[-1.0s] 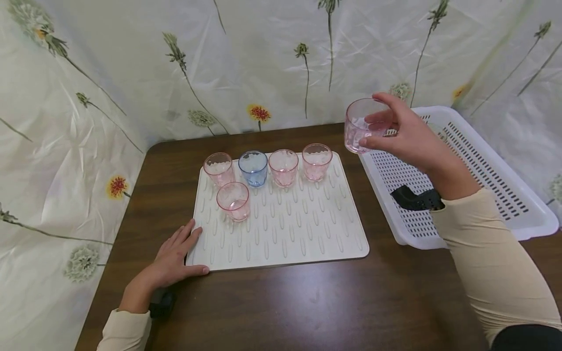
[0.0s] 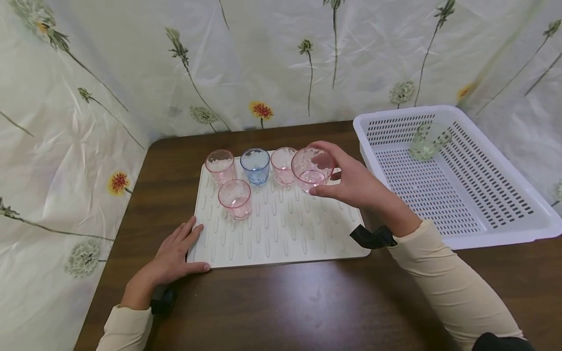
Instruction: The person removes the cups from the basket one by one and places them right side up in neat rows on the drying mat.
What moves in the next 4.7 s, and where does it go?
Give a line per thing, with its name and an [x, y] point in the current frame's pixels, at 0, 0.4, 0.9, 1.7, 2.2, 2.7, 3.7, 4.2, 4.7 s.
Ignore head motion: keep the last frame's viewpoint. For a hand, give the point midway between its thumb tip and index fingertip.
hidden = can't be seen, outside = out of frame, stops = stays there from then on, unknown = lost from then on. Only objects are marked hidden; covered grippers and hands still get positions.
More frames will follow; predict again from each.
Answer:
pink transparent cup: [313, 170] [287, 193] [274, 196] stops
right hand: [320, 169] [297, 191] [284, 192] [283, 194] [283, 193] [316, 197] [412, 155] [439, 144] [442, 143]

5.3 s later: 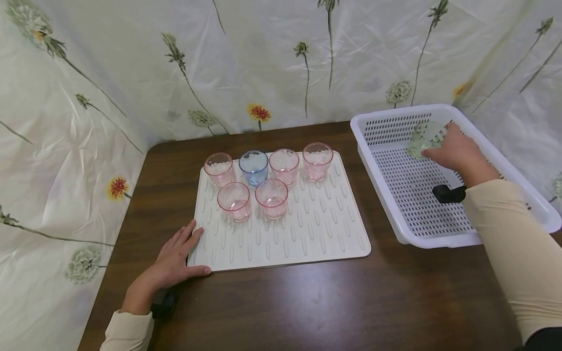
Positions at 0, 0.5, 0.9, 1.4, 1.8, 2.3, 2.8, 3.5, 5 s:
green transparent cup: [425, 141] [425, 141] [425, 141] [422, 141] [420, 141] [424, 138] [414, 114] [389, 115] [315, 174]
right hand: [443, 139] [447, 137] [433, 139] [431, 137] [429, 138] [434, 133] [427, 110] [399, 112] [326, 170]

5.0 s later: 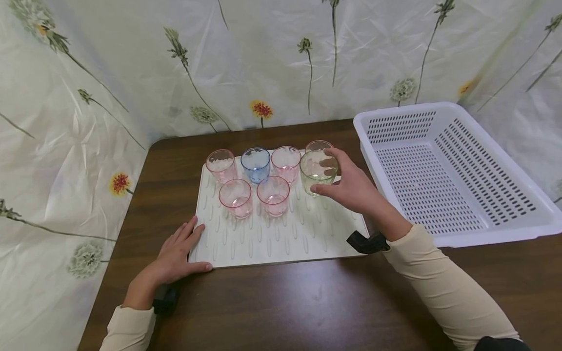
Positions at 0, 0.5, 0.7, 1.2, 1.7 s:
green transparent cup: [318, 173] [311, 186] [310, 188] [309, 191] [309, 192]
right hand: [329, 169] [321, 182] [321, 184] [319, 188] [319, 190]

